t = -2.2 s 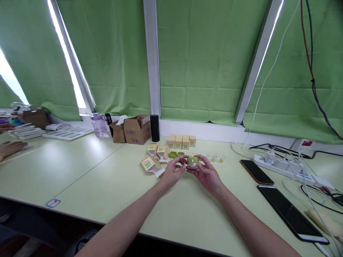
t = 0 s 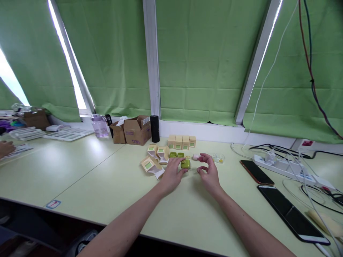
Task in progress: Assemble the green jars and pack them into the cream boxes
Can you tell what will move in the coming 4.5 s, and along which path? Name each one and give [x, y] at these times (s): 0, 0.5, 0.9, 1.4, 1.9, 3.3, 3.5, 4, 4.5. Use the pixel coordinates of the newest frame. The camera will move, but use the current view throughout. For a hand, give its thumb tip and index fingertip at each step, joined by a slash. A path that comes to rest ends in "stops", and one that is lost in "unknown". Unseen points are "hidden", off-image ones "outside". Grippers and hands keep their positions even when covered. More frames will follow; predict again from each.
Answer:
clear jar with green lid: [185, 166] [186, 170] [186, 171] stops
cream box with green label: [150, 165] [150, 165] [150, 165] [150, 165] [150, 165] [160, 168] [170, 154] [193, 148] [192, 154]
left hand: [186, 169]/[186, 160] [186, 173]/[187, 165] [187, 174]/[187, 166] [185, 172]/[185, 162] [153, 155]/[147, 153] [160, 167]/[159, 158] [168, 158]/[167, 151] [192, 162]/[189, 154] [189, 165]/[185, 152]

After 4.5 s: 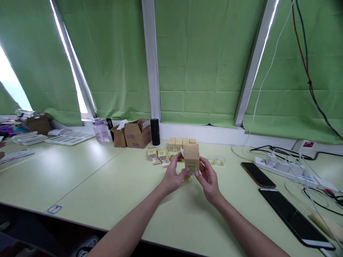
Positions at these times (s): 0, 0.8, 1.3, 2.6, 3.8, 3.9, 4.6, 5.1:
cream box with green label: [192, 158] [187, 166] [185, 156] [190, 164] stops
left hand: [189, 168]/[186, 155] [181, 168]/[183, 168] [184, 165]/[176, 150] [187, 168]/[187, 159] [188, 168]/[188, 160] [189, 169]/[189, 159] [190, 170]/[188, 157] [187, 166]/[186, 159]

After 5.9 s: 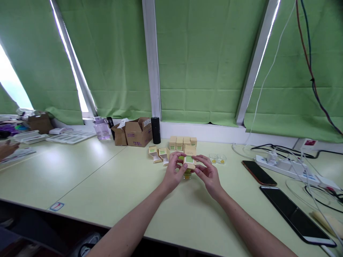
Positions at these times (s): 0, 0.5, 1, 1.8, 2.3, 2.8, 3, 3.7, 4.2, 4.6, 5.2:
clear jar with green lid: [187, 175] [187, 175] [187, 175] [187, 175] [187, 175] [187, 175] [187, 175] [187, 175] [187, 175] [187, 173] [196, 170]
cream box with green label: [190, 162] [190, 162] [190, 162] [190, 161] [190, 161] [190, 162] [190, 161] [192, 148] [179, 151] [176, 157] [185, 169]
left hand: [187, 163]/[186, 157] [188, 164]/[186, 158] [189, 166]/[187, 157] [190, 166]/[187, 158] [190, 164]/[186, 158] [188, 164]/[186, 158] [188, 164]/[186, 158] [187, 165]/[185, 151] [181, 158]/[174, 151] [177, 162]/[172, 153] [181, 172]/[179, 159]
right hand: [196, 168]/[194, 158] [196, 167]/[193, 158] [197, 167]/[193, 157] [195, 167]/[193, 158] [195, 167]/[193, 158] [195, 167]/[193, 159] [195, 166]/[193, 159] [191, 172]/[188, 159] [191, 175]/[187, 162] [193, 177]/[189, 168] [200, 174]/[199, 166]

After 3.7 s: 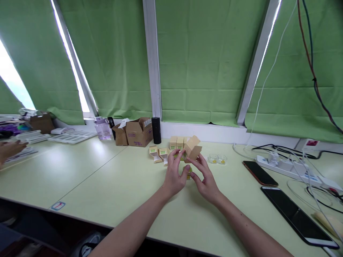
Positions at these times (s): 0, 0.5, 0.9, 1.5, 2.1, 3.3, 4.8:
clear jar with green lid: [189, 173] [189, 173] [187, 173] [196, 170] [199, 170] [194, 163] [191, 172]
cream box with green label: [193, 148] [179, 151] [177, 157] [185, 169] [186, 172] [192, 179] [191, 179]
left hand: [188, 165]/[185, 151] [181, 158]/[175, 151] [178, 162]/[172, 153] [182, 172]/[179, 159] [182, 161]/[184, 159] [182, 171]/[188, 159] [181, 172]/[188, 158]
right hand: [192, 172]/[188, 159] [191, 175]/[187, 162] [193, 177]/[189, 168] [201, 174]/[199, 166] [201, 170]/[200, 165] [198, 167]/[200, 157] [195, 169]/[193, 171]

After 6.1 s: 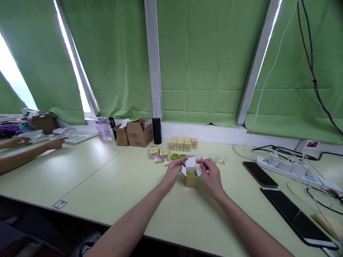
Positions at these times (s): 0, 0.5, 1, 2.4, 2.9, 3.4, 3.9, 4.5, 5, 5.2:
left hand: [182, 169]/[188, 159] [189, 168]/[188, 160] [190, 171]/[188, 160] [190, 171]/[185, 160] [188, 172]/[190, 168] [187, 171]/[188, 170] [187, 175]/[189, 176] [187, 177]/[188, 179] [184, 168]/[189, 167] [183, 167]/[185, 172]
right hand: [201, 164]/[197, 164] [205, 164]/[203, 161] [203, 170]/[202, 162] [194, 170]/[196, 165] [199, 169]/[197, 165] [198, 173]/[198, 174] [199, 176]/[198, 178] [199, 178]/[200, 181] [200, 179]/[196, 173] [203, 173]/[201, 167]

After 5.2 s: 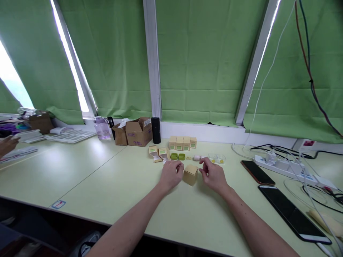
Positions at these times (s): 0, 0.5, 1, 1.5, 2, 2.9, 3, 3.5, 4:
cream box with green label: [191, 175] [191, 173] [192, 173] [192, 173] [199, 144] [194, 147] stops
left hand: [182, 166]/[184, 171] [180, 168]/[186, 168] [177, 170]/[181, 171] [177, 169]/[181, 169] [179, 172]/[182, 171] [180, 173]/[184, 172] [180, 173]/[184, 172] [181, 173]/[184, 172] [180, 168]/[182, 167]
right hand: [202, 172]/[200, 166] [202, 173]/[200, 167] [205, 171]/[204, 169] [194, 177]/[195, 167] [200, 145]/[200, 138] [199, 152]/[196, 151] [199, 152]/[196, 150] [200, 153]/[195, 149] [195, 177]/[193, 174]

